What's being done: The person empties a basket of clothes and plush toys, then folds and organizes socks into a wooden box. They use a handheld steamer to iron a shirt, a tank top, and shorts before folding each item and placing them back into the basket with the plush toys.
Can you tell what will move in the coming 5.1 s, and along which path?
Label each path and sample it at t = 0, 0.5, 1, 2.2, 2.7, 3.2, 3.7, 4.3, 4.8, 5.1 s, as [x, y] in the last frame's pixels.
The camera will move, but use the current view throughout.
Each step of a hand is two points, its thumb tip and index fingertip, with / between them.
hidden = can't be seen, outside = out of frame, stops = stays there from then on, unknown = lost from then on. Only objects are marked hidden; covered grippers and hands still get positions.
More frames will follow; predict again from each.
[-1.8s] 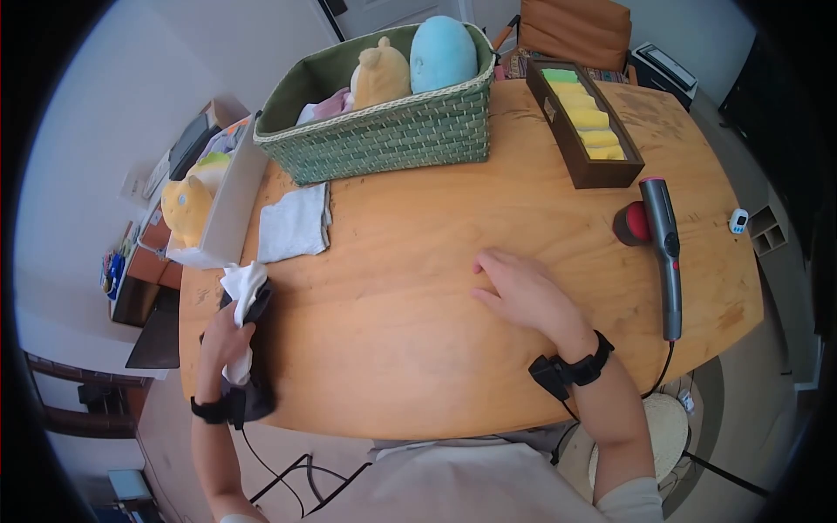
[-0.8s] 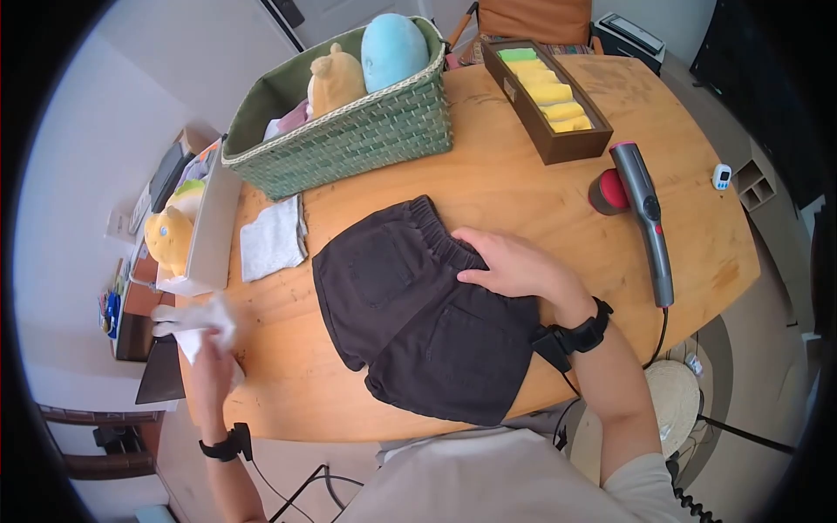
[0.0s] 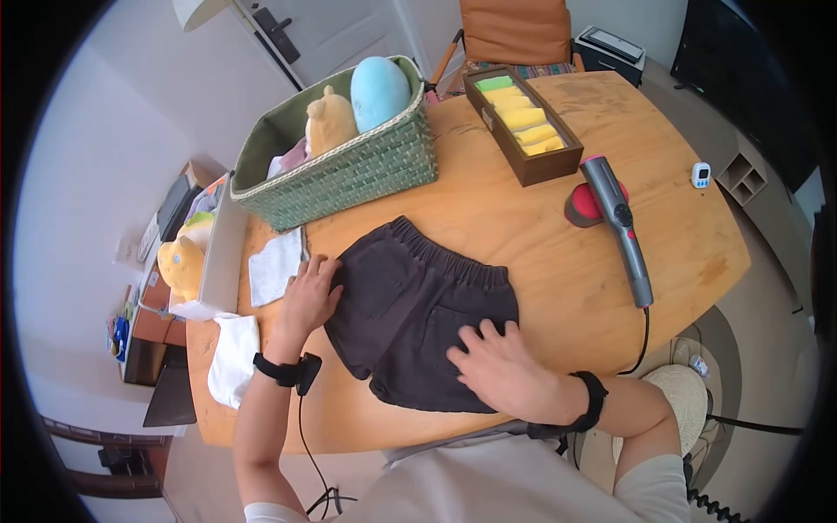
black shorts: [416, 314] [439, 320] [445, 319] [391, 319] [415, 326] [399, 303] stops
gray and pink handheld steamer: [617, 214] [617, 214] [617, 214] [617, 214] [617, 214] [607, 213] [459, 275] [406, 255] [400, 267] [399, 269]
left hand: [341, 285]/[339, 269] [337, 349]/[332, 350] [336, 313]/[332, 306] [295, 296]/[314, 256] [354, 302]/[351, 281] [413, 312]/[407, 277] [361, 284]/[349, 265] [353, 262]/[350, 257] [352, 266]/[346, 269] [351, 268]/[348, 264]
right hand: [470, 377]/[466, 356] [514, 303]/[503, 273] [479, 246]/[503, 236] [394, 211]/[353, 244] [555, 229]/[573, 218] [610, 235]/[616, 246] [499, 289]/[485, 301] [440, 295]/[436, 285] [428, 312]/[433, 303] [428, 309]/[430, 298]

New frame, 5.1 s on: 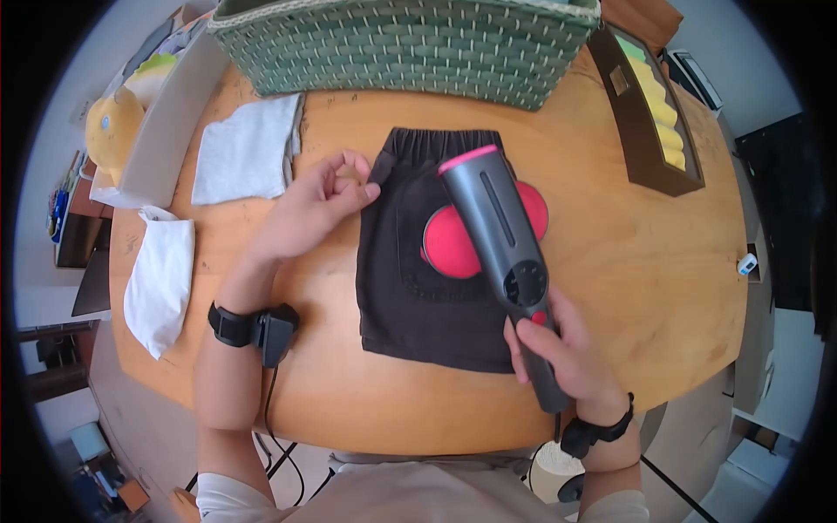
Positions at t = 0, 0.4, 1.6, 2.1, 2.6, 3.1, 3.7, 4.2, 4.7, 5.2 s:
gray and pink handheld steamer: [507, 251] [535, 458] [515, 339] [512, 225] [520, 288] [516, 226] [534, 249] outside hidden outside
left hand: [375, 188]/[369, 178] [377, 191]/[379, 178] [377, 199]/[340, 204] [361, 229]/[301, 210] [372, 220]/[316, 213] [370, 220]/[328, 216] [367, 217]/[391, 173] [379, 262]/[392, 192] [374, 243]/[411, 171] [380, 241]/[408, 166]
right hand: [513, 322]/[505, 293] [517, 321]/[508, 304] [515, 324]/[503, 289] [553, 326]/[506, 279] [528, 326]/[510, 295] [533, 339]/[507, 287] [518, 347]/[505, 284] [505, 326]/[517, 278] [514, 308]/[526, 270] [533, 365]/[542, 331]

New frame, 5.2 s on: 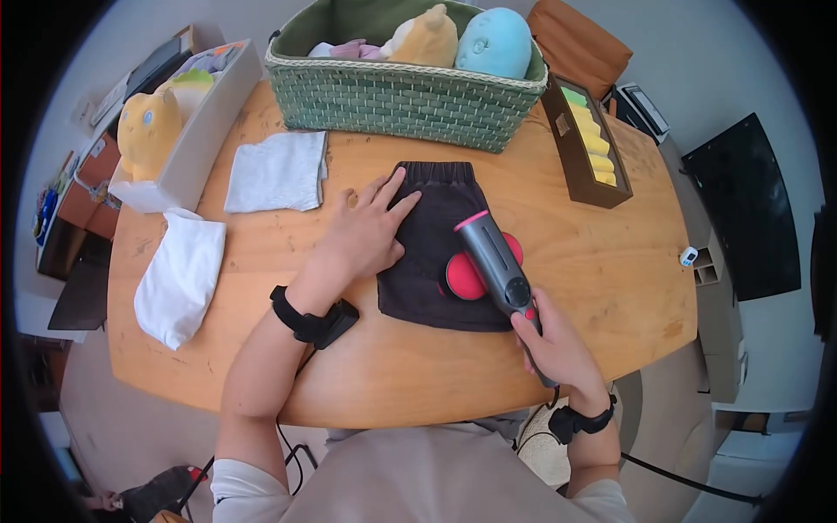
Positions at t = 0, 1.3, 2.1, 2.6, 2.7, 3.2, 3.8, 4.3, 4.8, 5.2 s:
gray and pink handheld steamer: [504, 278] [549, 301] [469, 200] [452, 154] [454, 156] [482, 294] [434, 269] [418, 203] [427, 173] [423, 151]
left hand: [392, 245]/[414, 191] [409, 295]/[404, 282] [414, 307]/[394, 300] [414, 309]/[394, 304] [413, 306]/[393, 301] [379, 308]/[358, 316] [381, 322]/[369, 324] [379, 324]/[371, 327] [390, 294]/[371, 307] [386, 300]/[372, 308]
right hand: [512, 317]/[514, 301] [552, 348]/[547, 333] [466, 234]/[471, 231] [443, 181]/[451, 188] [444, 186]/[454, 190] [483, 343]/[483, 316] [439, 314]/[440, 293] [415, 243]/[418, 242] [422, 209]/[429, 207] [417, 180]/[425, 183]

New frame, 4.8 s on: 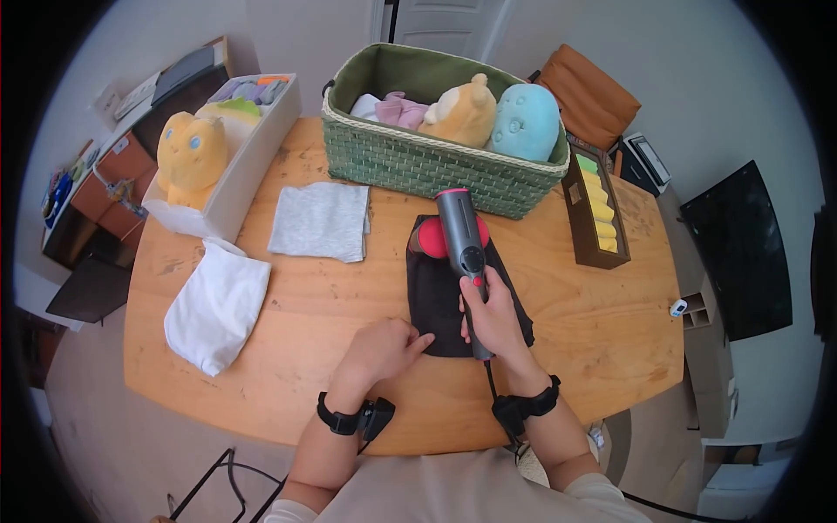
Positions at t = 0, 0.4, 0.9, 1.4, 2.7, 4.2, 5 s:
black shorts: [442, 290] [442, 290] [460, 298] [443, 297] [454, 327] [447, 319] [447, 319]
gray and pink handheld steamer: [466, 246] [463, 225] [576, 296] [611, 334] [589, 328] [471, 307] [469, 246]
left hand: [424, 344]/[406, 353] [420, 348]/[406, 353] [430, 350]/[402, 350] [403, 309]/[398, 306] [466, 306]/[489, 249] [398, 385]/[380, 390] [399, 383]/[380, 389]
right hand: [462, 278]/[463, 274] [458, 252]/[460, 251] [574, 343]/[559, 310] [622, 373]/[593, 341] [578, 375]/[572, 347] [466, 348]/[471, 326] [463, 281]/[473, 265]

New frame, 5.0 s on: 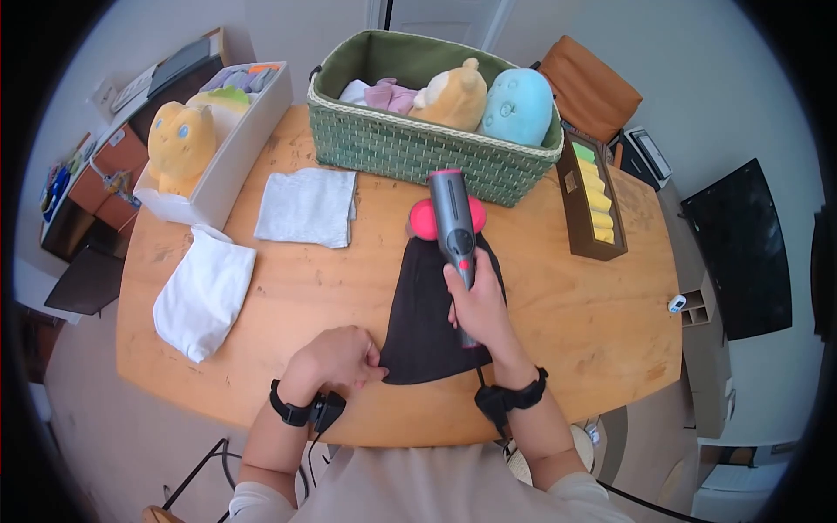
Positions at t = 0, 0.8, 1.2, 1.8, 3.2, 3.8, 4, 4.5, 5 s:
black shorts: [429, 311] [429, 311] [429, 311] [429, 311] [429, 311] [429, 311] [429, 311] [429, 311] [447, 293]
gray and pink handheld steamer: [455, 231] [518, 366] [499, 349] [486, 255] [623, 289] [619, 286] [611, 282] [590, 271] [613, 280]
left hand: [382, 373]/[362, 378] [410, 379]/[405, 377] [418, 383]/[422, 372] [413, 380]/[418, 372] [506, 271]/[470, 263] [496, 265]/[475, 282] [495, 265]/[475, 285] [495, 262]/[477, 284] [402, 215]/[411, 227]
right hand: [448, 268]/[460, 252] [514, 410]/[519, 378] [496, 391]/[502, 361] [478, 291]/[484, 273] [612, 342]/[603, 314] [609, 336]/[599, 312] [606, 332]/[594, 308] [595, 313]/[577, 296] [624, 312]/[603, 304]

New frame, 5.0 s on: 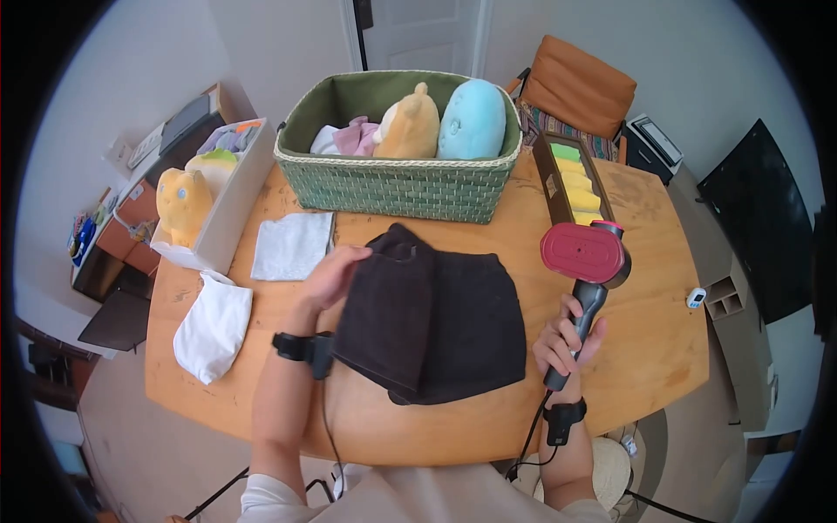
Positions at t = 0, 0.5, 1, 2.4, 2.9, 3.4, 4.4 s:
gray and pink handheld steamer: [590, 285] [578, 281] [572, 283] [615, 290] [573, 287] [496, 389] [468, 393]
left hand: [362, 248]/[375, 258] [356, 328]/[354, 334] [368, 346]/[361, 350] [390, 292]/[373, 283] [329, 345]/[319, 348] [379, 395]/[371, 387] [381, 389]/[368, 384]
right hand: [607, 320]/[580, 313] [599, 307]/[567, 309] [597, 303]/[561, 308] [624, 311]/[605, 306] [586, 305]/[560, 303] [492, 440]/[492, 413] [487, 432]/[489, 401]

